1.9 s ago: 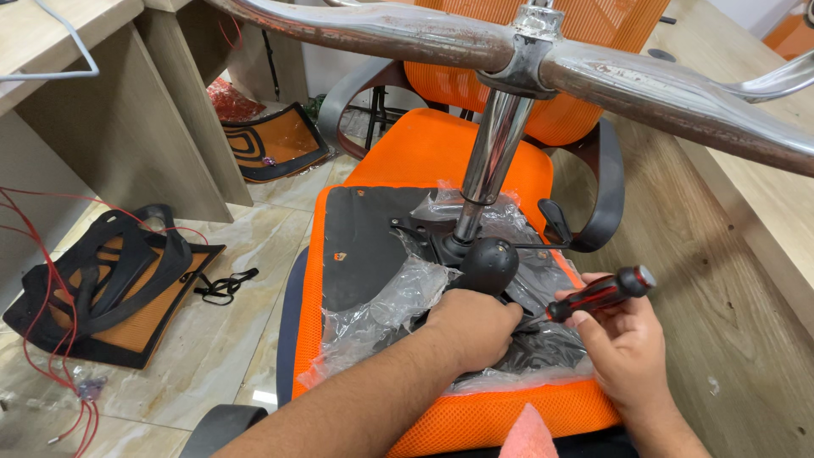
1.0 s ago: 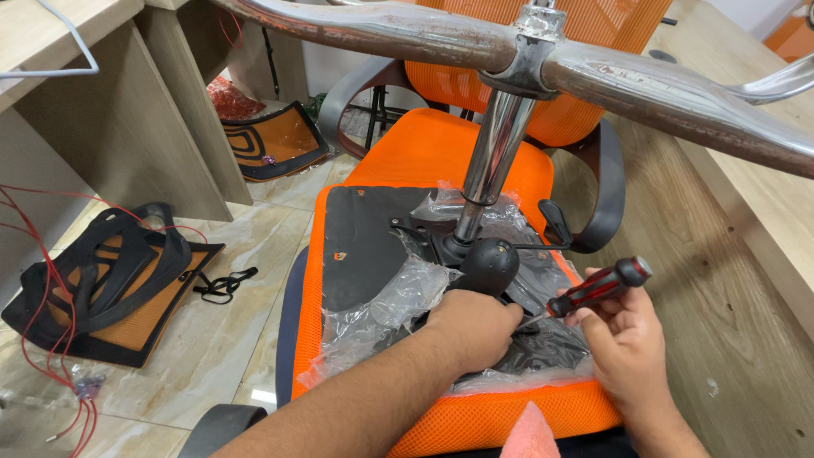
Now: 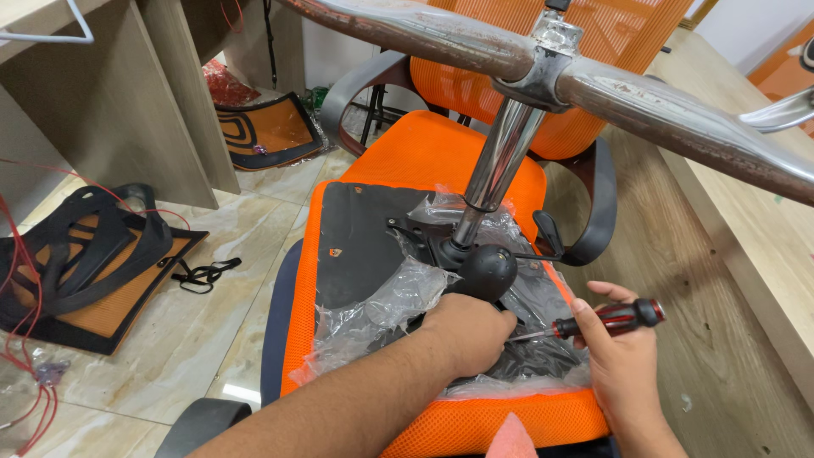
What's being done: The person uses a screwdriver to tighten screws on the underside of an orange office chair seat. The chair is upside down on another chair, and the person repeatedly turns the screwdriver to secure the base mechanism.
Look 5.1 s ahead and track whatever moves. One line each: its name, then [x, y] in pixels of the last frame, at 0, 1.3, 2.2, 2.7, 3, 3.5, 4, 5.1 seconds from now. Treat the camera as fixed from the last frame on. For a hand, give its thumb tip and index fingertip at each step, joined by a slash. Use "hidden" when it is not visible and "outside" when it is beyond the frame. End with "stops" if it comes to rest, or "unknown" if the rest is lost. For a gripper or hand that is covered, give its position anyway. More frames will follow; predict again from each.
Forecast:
red and black screwdriver: [593, 323] [582, 309] [590, 324] stops
left hand: [488, 345]/[494, 334] [487, 345]/[495, 335] [488, 344]/[496, 334] [489, 345]/[496, 335] [492, 347]/[496, 335] [506, 360]/[494, 336] [494, 347]/[496, 335] [487, 340]/[497, 333]
right hand: [580, 310]/[592, 290] [592, 311]/[588, 289] [589, 321]/[605, 297] [593, 316]/[607, 291] [590, 319]/[603, 294] [594, 309]/[592, 295] [598, 310]/[597, 294] [582, 311]/[593, 300]

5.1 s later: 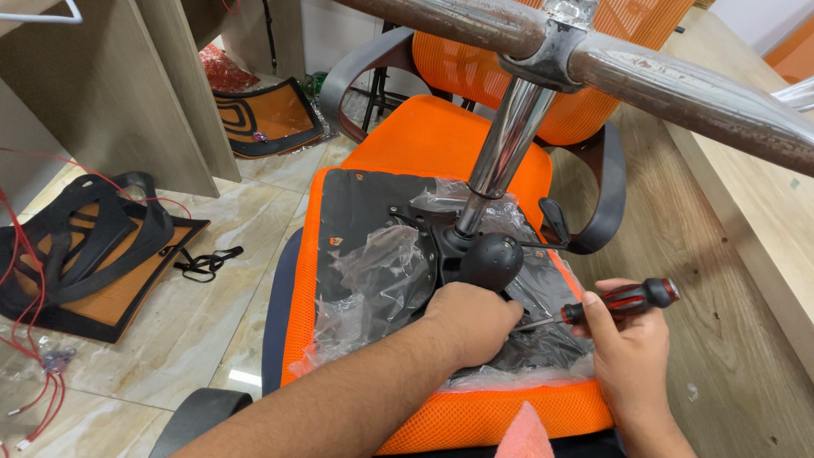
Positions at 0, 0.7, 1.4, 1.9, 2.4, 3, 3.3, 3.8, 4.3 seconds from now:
red and black screwdriver: [598, 309] [595, 311] [599, 313] [599, 312] [600, 312] [599, 311] [599, 326] [597, 316] [593, 306]
right hand: [590, 301]/[601, 290] [589, 312]/[599, 281] [587, 305]/[595, 293] [581, 303]/[588, 294] [582, 299]/[587, 290] [588, 304]/[588, 280] [576, 308]/[584, 292] [581, 309]/[587, 288] [570, 311]/[586, 284]

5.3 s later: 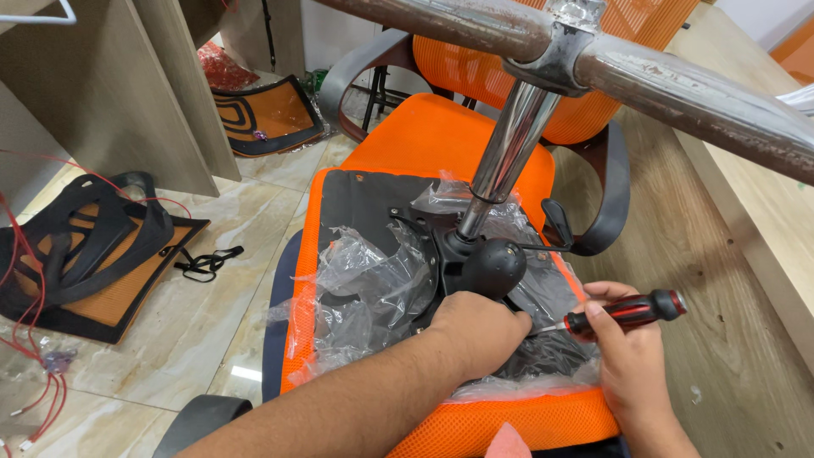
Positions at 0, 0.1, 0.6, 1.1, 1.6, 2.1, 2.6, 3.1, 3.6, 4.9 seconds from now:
red and black screwdriver: [605, 318] [602, 313] [608, 320] [604, 310] [596, 308] [600, 307] [599, 308] [597, 301] stops
left hand: [496, 342]/[505, 334] [495, 340]/[504, 332] [496, 343]/[506, 335] [493, 336]/[500, 328] [480, 333]/[486, 335] [486, 329]/[493, 322] [485, 334]/[495, 322] [488, 335]/[495, 321] [496, 346]/[504, 313] [485, 347]/[495, 300]
right hand: [591, 306]/[590, 287] [594, 320]/[598, 288] [597, 323]/[596, 292] [600, 310]/[605, 289] [608, 312]/[609, 282] [607, 309]/[624, 288] [621, 310]/[619, 285] [618, 308]/[611, 286] [615, 300]/[610, 282] [607, 291]/[605, 280]

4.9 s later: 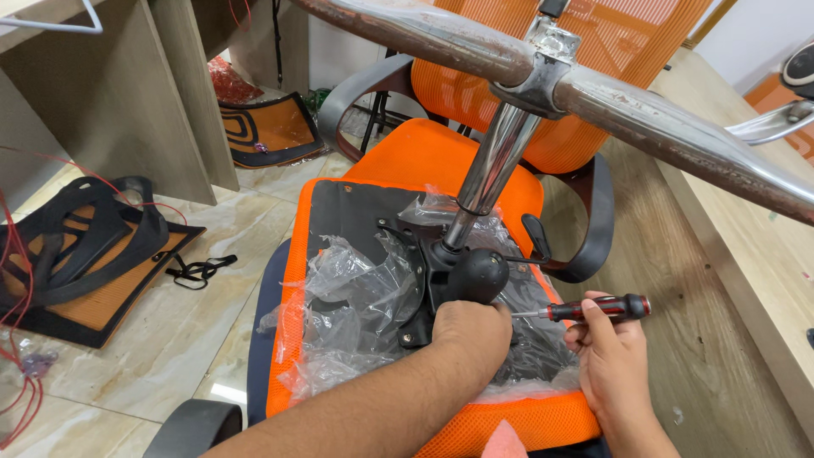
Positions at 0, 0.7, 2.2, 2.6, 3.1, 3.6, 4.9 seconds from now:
left hand: [473, 358]/[484, 312] [475, 357]/[484, 316] [476, 357]/[485, 311] [477, 356]/[481, 321] [479, 356]/[483, 329] [476, 357]/[482, 319] [475, 356]/[484, 326]
right hand: [592, 304]/[591, 293] [584, 299]/[581, 299] [588, 296]/[581, 282] [579, 290]/[572, 298] [594, 295]/[581, 289] [588, 293]/[579, 291] [593, 299]/[583, 287]

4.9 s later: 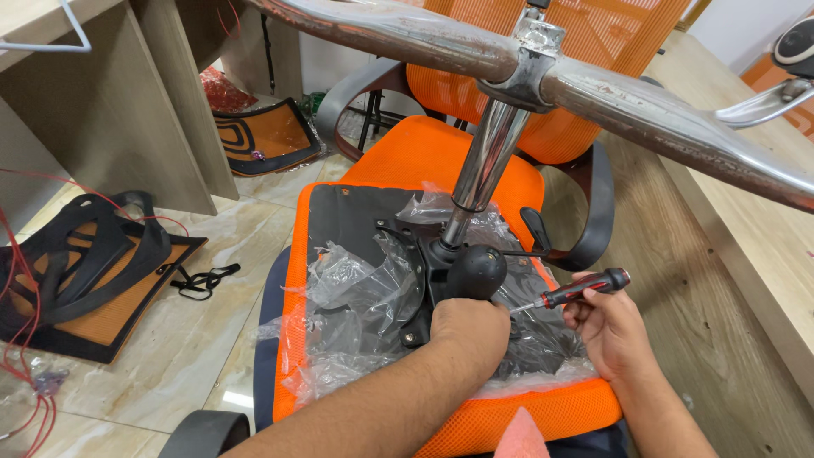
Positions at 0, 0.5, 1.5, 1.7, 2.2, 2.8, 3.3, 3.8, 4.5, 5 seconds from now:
red and black screwdriver: [571, 293] [570, 291] [576, 296] [575, 292] [579, 290] [588, 289] [592, 295] [621, 307] [598, 298] [628, 296]
left hand: [475, 353]/[483, 322] [481, 344]/[484, 327] [479, 344]/[485, 339] [482, 345]/[486, 340] [483, 345]/[487, 304] [480, 350]/[485, 301] [479, 347]/[493, 296] [480, 350]/[488, 334] [483, 346]/[489, 325] [482, 348]/[489, 324]
right hand: [591, 292]/[581, 280] [579, 301]/[576, 282] [575, 306]/[573, 278] [573, 293]/[572, 276] [586, 294]/[587, 276] [602, 288]/[605, 274] [604, 291]/[609, 280] [634, 297]/[644, 292] [583, 295]/[593, 283] [610, 299]/[604, 288]

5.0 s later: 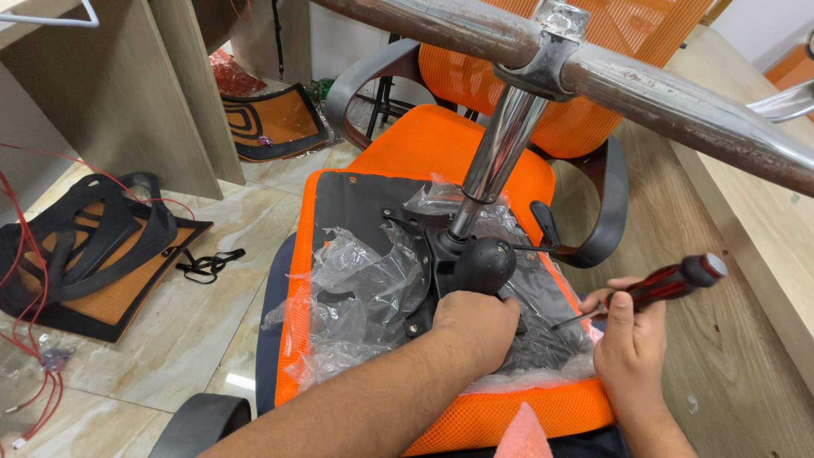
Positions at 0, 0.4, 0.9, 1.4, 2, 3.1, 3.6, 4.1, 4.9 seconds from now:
red and black screwdriver: [640, 294] [543, 300] [545, 298] [558, 301] [588, 260] [586, 255] [542, 265] [586, 258] [556, 263]
left hand: [487, 341]/[495, 317] [483, 346]/[483, 344] [482, 346]/[482, 345] [482, 348]/[481, 346] [484, 344]/[484, 342] [485, 346]/[484, 343] [488, 340]/[485, 338] [484, 346]/[483, 343] [484, 347]/[482, 346]
right hand: [621, 296]/[615, 285] [537, 318]/[553, 294] [549, 311]/[551, 288] [583, 305]/[561, 299] [605, 246]/[597, 236] [533, 289]/[548, 262] [514, 310]/[518, 289] [533, 290]/[543, 271] [521, 299]/[520, 281]

